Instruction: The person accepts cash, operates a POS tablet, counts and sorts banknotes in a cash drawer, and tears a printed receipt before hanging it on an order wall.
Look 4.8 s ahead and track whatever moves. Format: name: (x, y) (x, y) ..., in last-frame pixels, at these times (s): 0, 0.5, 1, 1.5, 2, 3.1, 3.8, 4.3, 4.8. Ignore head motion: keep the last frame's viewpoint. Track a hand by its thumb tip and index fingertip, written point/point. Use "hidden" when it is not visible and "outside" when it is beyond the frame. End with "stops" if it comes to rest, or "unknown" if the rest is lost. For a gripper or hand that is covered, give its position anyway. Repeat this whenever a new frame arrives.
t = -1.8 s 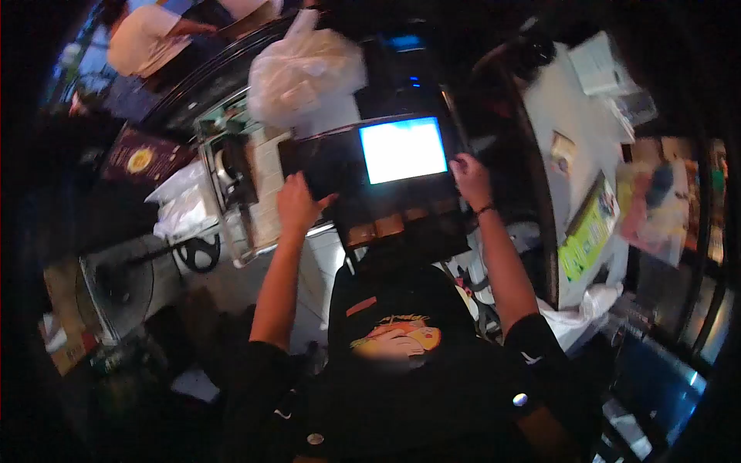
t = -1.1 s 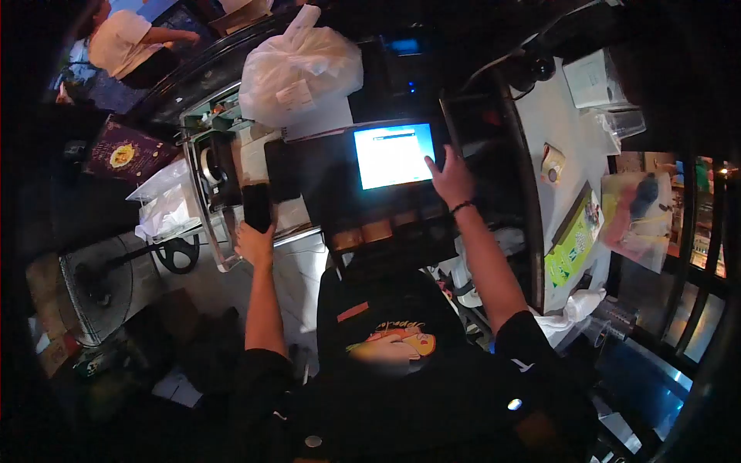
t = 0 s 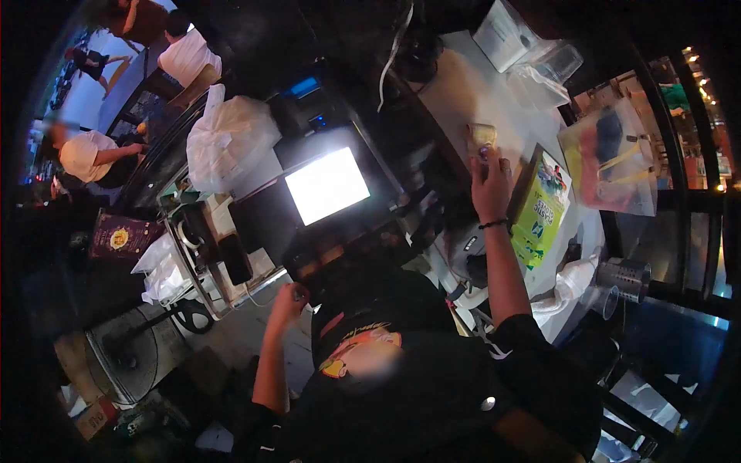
left hand: (311, 295)/(304, 291) (327, 289)/(323, 296) (329, 293)/(325, 298) (323, 265)/(338, 258) (395, 246)/(392, 207) (364, 280)/(356, 297) (347, 287)/(345, 274) (369, 260)/(368, 249) (360, 289)/(359, 285)
right hand: (476, 158)/(488, 149) (479, 157)/(486, 150) (480, 157)/(496, 146) (478, 158)/(490, 148) (404, 243)/(405, 231) (479, 154)/(484, 148) (392, 248)/(391, 239) (487, 159)/(488, 154) (412, 248)/(409, 243)

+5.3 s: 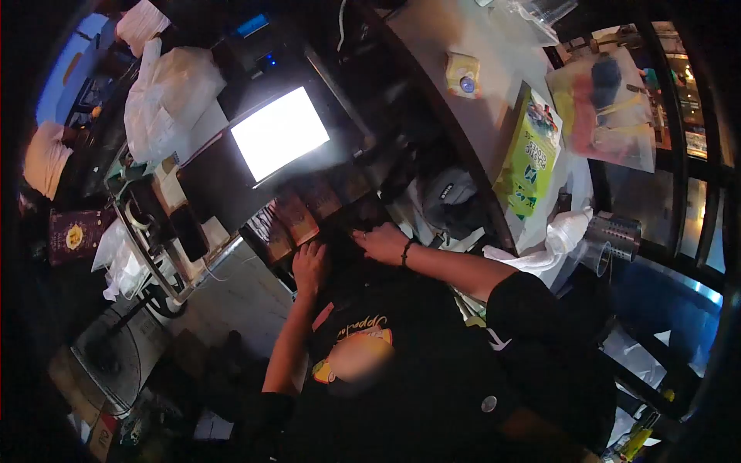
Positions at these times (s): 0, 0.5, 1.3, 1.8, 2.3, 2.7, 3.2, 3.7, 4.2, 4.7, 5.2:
folded yellowish banknotes: (463, 75) (463, 75) (463, 75) (464, 68) (318, 102) (188, 170) (76, 122) (91, 110) (89, 112) (86, 140) (92, 127)
left hand: (324, 254)/(323, 242) (322, 250)/(328, 229) (292, 190)/(284, 163) (422, 60)/(426, 33) (449, 58)/(436, 49) (172, 166)/(174, 164) (71, 123)/(68, 123) (88, 110)/(86, 106) (84, 115)/(92, 106) (80, 140)/(83, 134) (91, 130)/(93, 122)
right hand: (365, 248)/(359, 235) (471, 99)/(468, 93) (459, 82)/(462, 66) (478, 84)/(480, 76) (505, 69)/(500, 64) (187, 174)/(191, 162) (72, 112)/(76, 103) (90, 98)/(90, 98) (91, 106)/(83, 107) (102, 112)/(105, 112) (87, 113)/(83, 113)

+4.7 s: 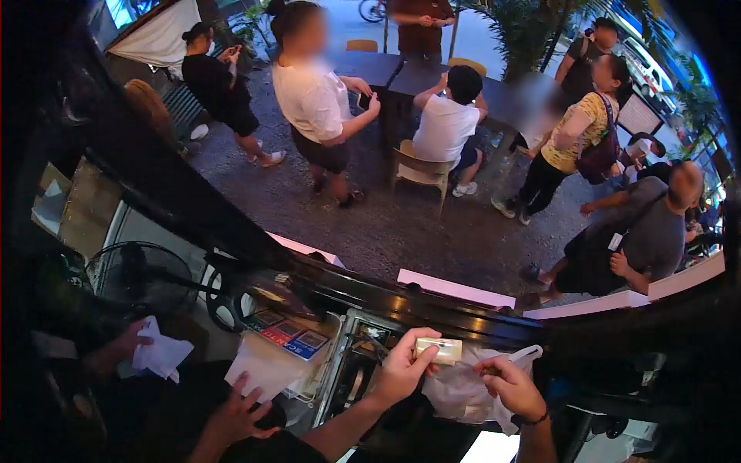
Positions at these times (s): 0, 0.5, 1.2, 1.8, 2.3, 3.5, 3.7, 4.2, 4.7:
POS tablet: (491, 450) (491, 450) (491, 450) (491, 450) (491, 450) (491, 450) (494, 448) (485, 452) (451, 448)
folded yellowish banknotes: (438, 351) (474, 387) (479, 443) outside outside (587, 460) stops
small stack of coins: hidden hidden hidden outside outside (587, 460) stops
left hand: (436, 345)/(437, 333) (470, 386)/(470, 367) (475, 435)/(480, 426) outside/(589, 460) outside outside/(468, 458) outside/(464, 441) outside/(449, 437) (435, 447)/(411, 434)
right hand: (485, 375)/(479, 369) (493, 385)/(491, 378) (496, 450)/(498, 443) outside outside outside/(552, 462) (518, 454)/(522, 450) (507, 458)/(507, 460) (483, 451)/(481, 448)

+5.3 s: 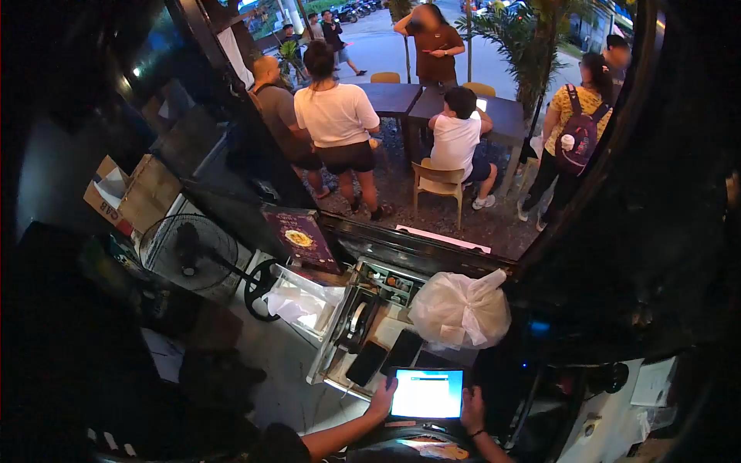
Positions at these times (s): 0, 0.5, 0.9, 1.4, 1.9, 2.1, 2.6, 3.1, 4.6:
POS tablet: (426, 394) (424, 336) (449, 329) (461, 396) (470, 401) stops
left hand: (396, 376)/(393, 376) (359, 331)/(364, 304) (390, 328)/(389, 296) (432, 390)/(419, 357) (453, 397)/(433, 373) (445, 392)/(434, 372) (381, 372)/(367, 359) (439, 397)/(438, 377) (434, 396)/(443, 376)
right hand: (464, 387)/(467, 388) (480, 338)/(482, 315) (475, 332)/(511, 300) (490, 396)/(511, 383) (494, 398)/(515, 390) (497, 399)/(515, 390) (504, 392)/(513, 392) (505, 386)/(510, 391) (523, 385)/(520, 396)

